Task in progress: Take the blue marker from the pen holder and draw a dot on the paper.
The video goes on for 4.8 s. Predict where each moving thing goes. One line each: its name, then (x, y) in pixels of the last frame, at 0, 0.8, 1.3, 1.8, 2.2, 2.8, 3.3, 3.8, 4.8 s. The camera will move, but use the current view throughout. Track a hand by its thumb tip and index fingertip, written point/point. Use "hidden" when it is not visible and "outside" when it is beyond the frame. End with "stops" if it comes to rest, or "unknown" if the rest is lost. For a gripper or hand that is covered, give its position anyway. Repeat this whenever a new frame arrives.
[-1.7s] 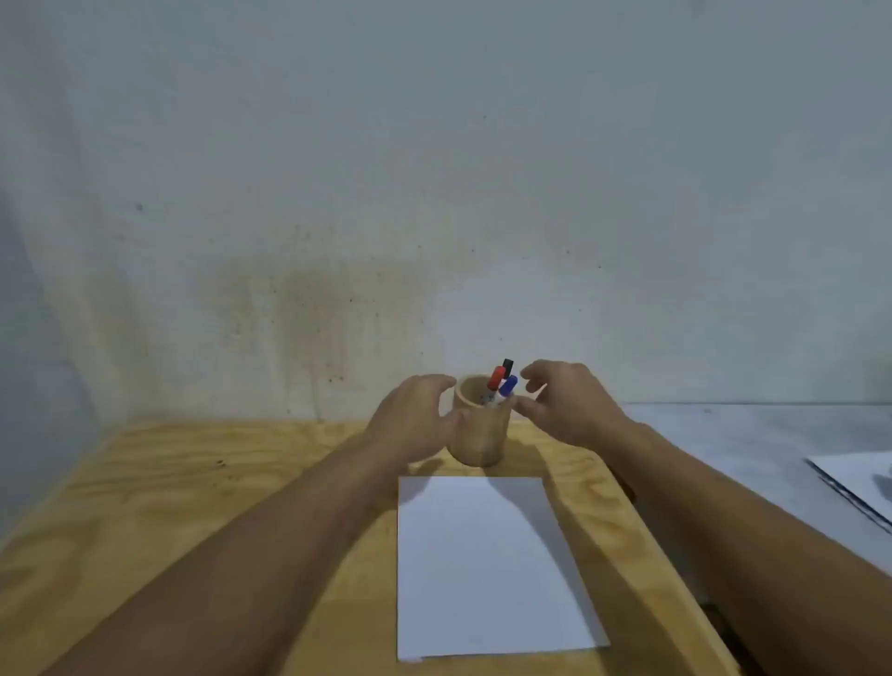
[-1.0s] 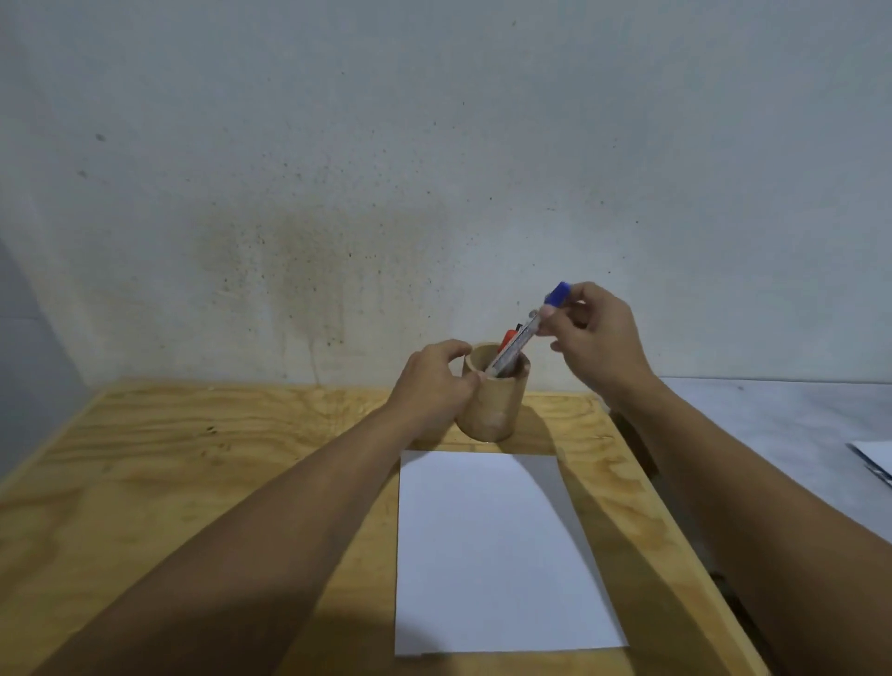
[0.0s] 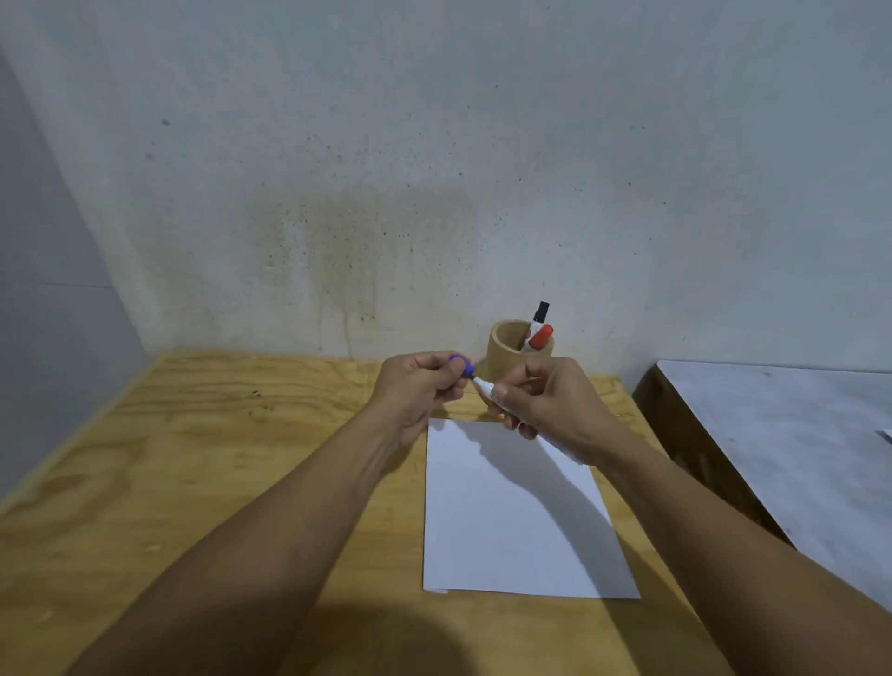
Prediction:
blue marker: (505, 401) (533, 378) (494, 385) (488, 391) (487, 394) (485, 395) (486, 396) (494, 387) (509, 361)
blue marker cap: (461, 367) (413, 406) (413, 406) (413, 406) (413, 406) (413, 406) (413, 406) (413, 406) (447, 378)
left hand: (465, 368)/(470, 366) (414, 418)/(393, 382) (440, 459)/(432, 429) (436, 458)/(431, 427) (436, 460)/(428, 429) (438, 460)/(429, 426) (438, 461)/(429, 429) (415, 409)/(418, 383) (438, 385)/(442, 383)
right hand: (495, 389)/(503, 400) (487, 388)/(480, 376) (454, 409)/(460, 402) (454, 412)/(458, 409) (450, 421)/(455, 417) (449, 418)/(453, 417) (448, 422)/(450, 420) (452, 404)/(462, 394) (472, 367)/(477, 371)

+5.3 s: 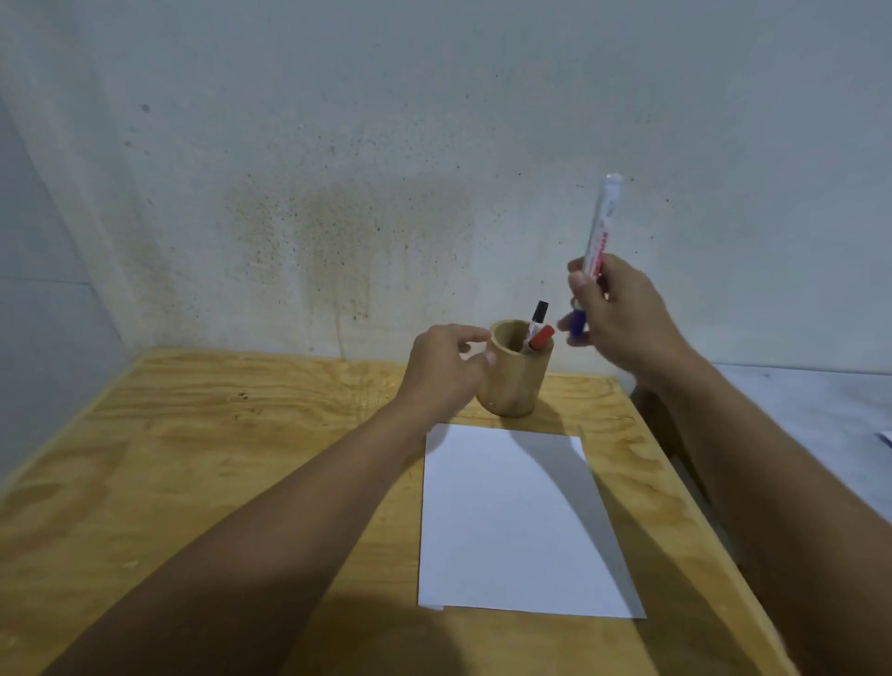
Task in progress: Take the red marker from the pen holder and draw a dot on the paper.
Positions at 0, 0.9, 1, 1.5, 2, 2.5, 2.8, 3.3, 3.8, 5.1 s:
blue marker: (596, 251) (541, 339) stops
blue marker cap: (577, 323) (552, 327) stops
red marker: (531, 347) (514, 341) (512, 341) (555, 265) (531, 380) (516, 402) (515, 378) (496, 375) (488, 393) (484, 402)
red marker cap: (541, 337) (519, 331) (518, 330) (576, 204) (482, 339) (411, 379) (392, 398) stops
left hand: (492, 350)/(488, 332) (458, 380)/(497, 334) (459, 380)/(497, 337) (473, 379)/(497, 321) (471, 336)/(480, 313) (410, 369)/(412, 369) (400, 402)/(398, 390) (434, 447)/(425, 435) (439, 459)/(429, 435) (438, 458)/(429, 438)
right hand: (571, 271)/(563, 275) (513, 341)/(518, 331) (511, 338)/(515, 331) (572, 223)/(562, 218) (504, 354)/(505, 357) (491, 369)/(487, 374) (494, 387)/(477, 361) (457, 392)/(460, 397) (450, 417)/(457, 414) (441, 426)/(452, 424)

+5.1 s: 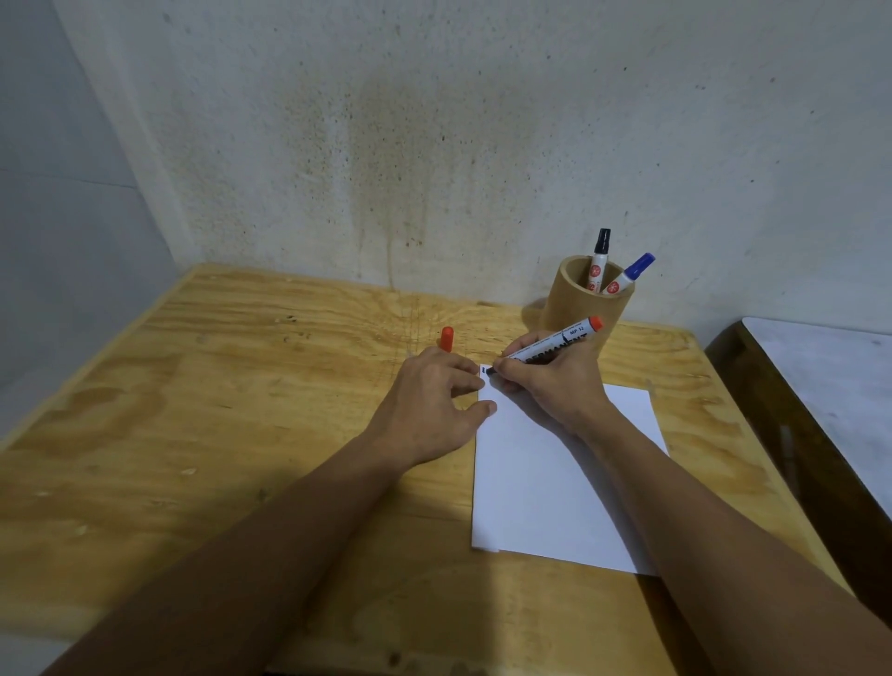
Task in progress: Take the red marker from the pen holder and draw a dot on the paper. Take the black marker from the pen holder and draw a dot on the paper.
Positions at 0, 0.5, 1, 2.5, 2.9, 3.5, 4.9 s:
red marker: (549, 344) (570, 327) (597, 288) (633, 253) (627, 260) (617, 269) (617, 269)
red marker cap: (446, 337) (446, 337) (487, 302) hidden hidden (631, 256) (631, 256)
black marker: (596, 269) (596, 269) (596, 269) (596, 269) (599, 259) (637, 189) (606, 327)
black marker cap: (602, 241) (602, 241) (602, 241) (602, 241) (604, 239) (684, 127) (446, 344)
left hand: (495, 400)/(485, 378) (453, 339)/(444, 308) (475, 304)/(483, 292) (545, 315)/(567, 276) (537, 310)/(569, 266) (531, 316)/(571, 262) (447, 330)/(448, 332)
right hand: (499, 366)/(511, 366) (519, 337)/(528, 326) (557, 287)/(566, 291) (670, 209)/(649, 208) (596, 260)/(615, 251) (663, 128)/(674, 126) (594, 303)/(566, 278)

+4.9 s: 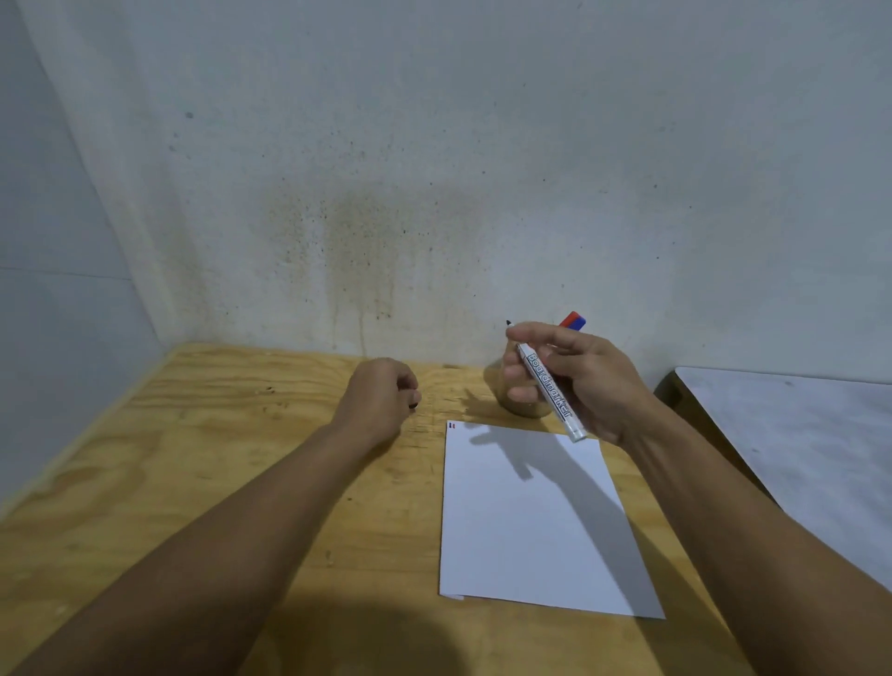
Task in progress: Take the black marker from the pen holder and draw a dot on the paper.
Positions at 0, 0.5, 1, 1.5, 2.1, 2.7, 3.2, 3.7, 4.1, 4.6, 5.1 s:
black marker: (548, 383) (530, 365) (510, 393) (509, 398) (510, 399) (528, 377) (544, 345) (556, 342) (599, 310) (592, 271) (544, 313)
black marker cap: (414, 406) (409, 402) (409, 402) (409, 402) (409, 402) (409, 402) (448, 371) (481, 365) (520, 334) (542, 306) (558, 283)
left hand: (414, 393)/(416, 394) (432, 406)/(421, 386) (462, 456)/(453, 429) (459, 456)/(452, 431) (459, 456)/(452, 431) (422, 407)/(413, 376) (438, 377)/(445, 366) (470, 375)/(476, 368) (514, 339)/(519, 332) (515, 369)/(529, 338) (495, 376)/(526, 337)
right hand: (536, 364)/(510, 344) (491, 373)/(485, 371) (475, 417)/(479, 418) (475, 417)/(479, 415) (475, 420)/(478, 421) (484, 390)/(493, 383) (517, 346)/(525, 346) (521, 342)/(524, 347) (557, 311)/(546, 325) (605, 262)/(608, 281) (531, 303)/(556, 270)

